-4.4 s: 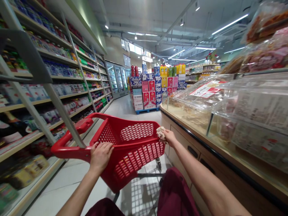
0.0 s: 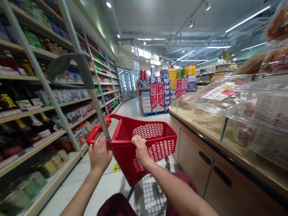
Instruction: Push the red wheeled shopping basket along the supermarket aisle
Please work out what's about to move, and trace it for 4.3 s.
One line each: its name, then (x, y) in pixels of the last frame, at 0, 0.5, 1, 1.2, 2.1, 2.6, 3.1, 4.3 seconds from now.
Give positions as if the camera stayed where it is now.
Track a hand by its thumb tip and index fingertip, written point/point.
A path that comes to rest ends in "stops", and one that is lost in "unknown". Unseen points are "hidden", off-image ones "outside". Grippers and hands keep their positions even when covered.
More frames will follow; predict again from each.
crumpled white wipe: (135, 139) (117, 138) (129, 138) (140, 140) (100, 133) (130, 140) (158, 136) (156, 135)
left hand: (108, 148)/(106, 136) (104, 151)/(109, 140) (99, 153)/(106, 142) (98, 152)/(103, 142) (99, 155)/(107, 142) (101, 154)/(109, 142) (114, 147)/(111, 141) (116, 146)/(113, 142)
right hand: (142, 145)/(135, 139) (125, 147)/(118, 140) (135, 146)/(128, 141) (144, 145)/(137, 140) (108, 135)/(97, 134) (135, 149)/(128, 144) (153, 142)/(146, 137) (152, 141)/(145, 138)

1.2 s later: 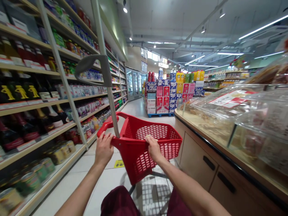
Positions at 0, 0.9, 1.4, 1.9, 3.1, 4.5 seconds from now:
crumpled white wipe: (147, 139) (115, 127) (138, 137) (165, 136) (163, 136) (159, 138)
left hand: (110, 144)/(115, 136) (111, 147)/(119, 137) (113, 147)/(121, 136) (125, 141)/(122, 136) (127, 141)/(123, 137) (134, 144)/(134, 139)
right hand: (151, 144)/(145, 138) (122, 130)/(113, 128) (143, 146)/(137, 141) (160, 142)/(154, 136) (159, 141)/(152, 137) (167, 140)/(162, 138)

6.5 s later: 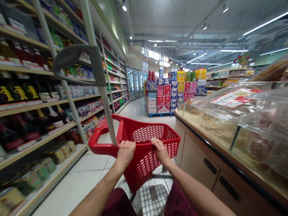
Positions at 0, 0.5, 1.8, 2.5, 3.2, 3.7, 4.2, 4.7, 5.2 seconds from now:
red wheeled shopping basket: (143, 146) (139, 146) (145, 140) (143, 142) (143, 142) (142, 140) (141, 138) stops
crumpled white wipe: (153, 140) (148, 136) (161, 124) (159, 125) (147, 125) (150, 126) (151, 128) (154, 128) (142, 123)
left hand: (134, 145)/(136, 147) (124, 136)/(128, 139) (139, 134)/(138, 130) (134, 135)/(134, 131) (132, 135)/(133, 131) (150, 132)/(148, 122) (142, 129)/(144, 125) (150, 128)/(149, 127) (145, 126)/(146, 123)
right hand: (157, 147)/(150, 140) (151, 142)/(146, 135) (160, 128)/(153, 126) (160, 129)/(154, 126) (155, 130)/(148, 127) unknown

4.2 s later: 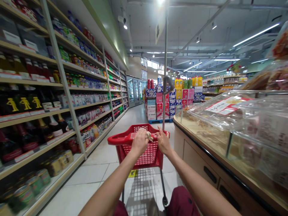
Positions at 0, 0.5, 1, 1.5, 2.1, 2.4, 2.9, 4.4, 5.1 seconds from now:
red wheeled shopping basket: (140, 147) (139, 147) (140, 146) (140, 146) (140, 145) (138, 145) (141, 144) (139, 137) (139, 134)
crumpled white wipe: (149, 136) (153, 136) (141, 132) (139, 132) (139, 132) (153, 134) (134, 132) (143, 128) (131, 125)
left hand: (140, 137)/(143, 133) (148, 136)/(148, 135) (144, 134)/(144, 131) (142, 134)/(142, 130) (142, 134)/(143, 131) (148, 135)/(150, 132) (138, 135)/(139, 131) (142, 129)/(144, 127) (136, 127)/(138, 125)
right hand: (158, 133)/(155, 129) (157, 134)/(155, 127) (159, 134)/(157, 126) (159, 133)/(158, 125) (159, 133)/(159, 125) (157, 134)/(157, 125) (158, 133)/(157, 125) (154, 130)/(154, 123) (154, 127)/(154, 120)

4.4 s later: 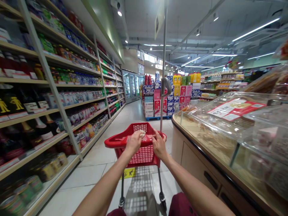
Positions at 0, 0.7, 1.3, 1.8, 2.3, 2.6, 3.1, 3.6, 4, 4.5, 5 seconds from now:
red wheeled shopping basket: (137, 145) (138, 141) (135, 141) (137, 141) (136, 140) (137, 141) (138, 141) (136, 142) (132, 144) (132, 150) (134, 151)
crumpled white wipe: (142, 134) (129, 131) (146, 132) (127, 131) (136, 130) (124, 133) (132, 135) (144, 135) (156, 136) (158, 133) (171, 129)
left hand: (140, 135)/(142, 132) (134, 132)/(136, 130) (141, 133)/(143, 131) (133, 132)/(134, 130) (135, 132)/(137, 130) (128, 134)/(130, 131) (125, 142)/(123, 140) (142, 146)/(140, 140) (143, 149)/(143, 140) (137, 150)/(137, 149) (139, 151)/(142, 150)
right hand: (154, 138)/(154, 129) (154, 133)/(153, 125) (153, 132)/(152, 125) (153, 132)/(152, 125) (151, 132)/(150, 126) (150, 132)/(149, 125) (132, 137)/(132, 134) (148, 136)/(144, 132) (160, 138)/(156, 135) (160, 137)/(156, 135) (167, 137)/(164, 133)

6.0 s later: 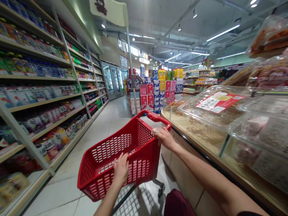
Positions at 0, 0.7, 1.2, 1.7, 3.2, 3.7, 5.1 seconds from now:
crumpled white wipe: (155, 131) (148, 136) (163, 124) (144, 139) (149, 138) (164, 128) (145, 142)
left hand: (125, 160)/(129, 154) (127, 163)/(129, 153) (124, 164)/(128, 153) (114, 173)/(118, 163) (112, 176)/(118, 164) (107, 179)/(114, 167) (113, 175)/(119, 164)
right hand: (157, 135)/(152, 134) (156, 136)/(151, 134) (159, 132)/(155, 129) (146, 143)/(141, 141) (156, 137)/(151, 133) (167, 135)/(162, 129) (149, 146)/(145, 142)

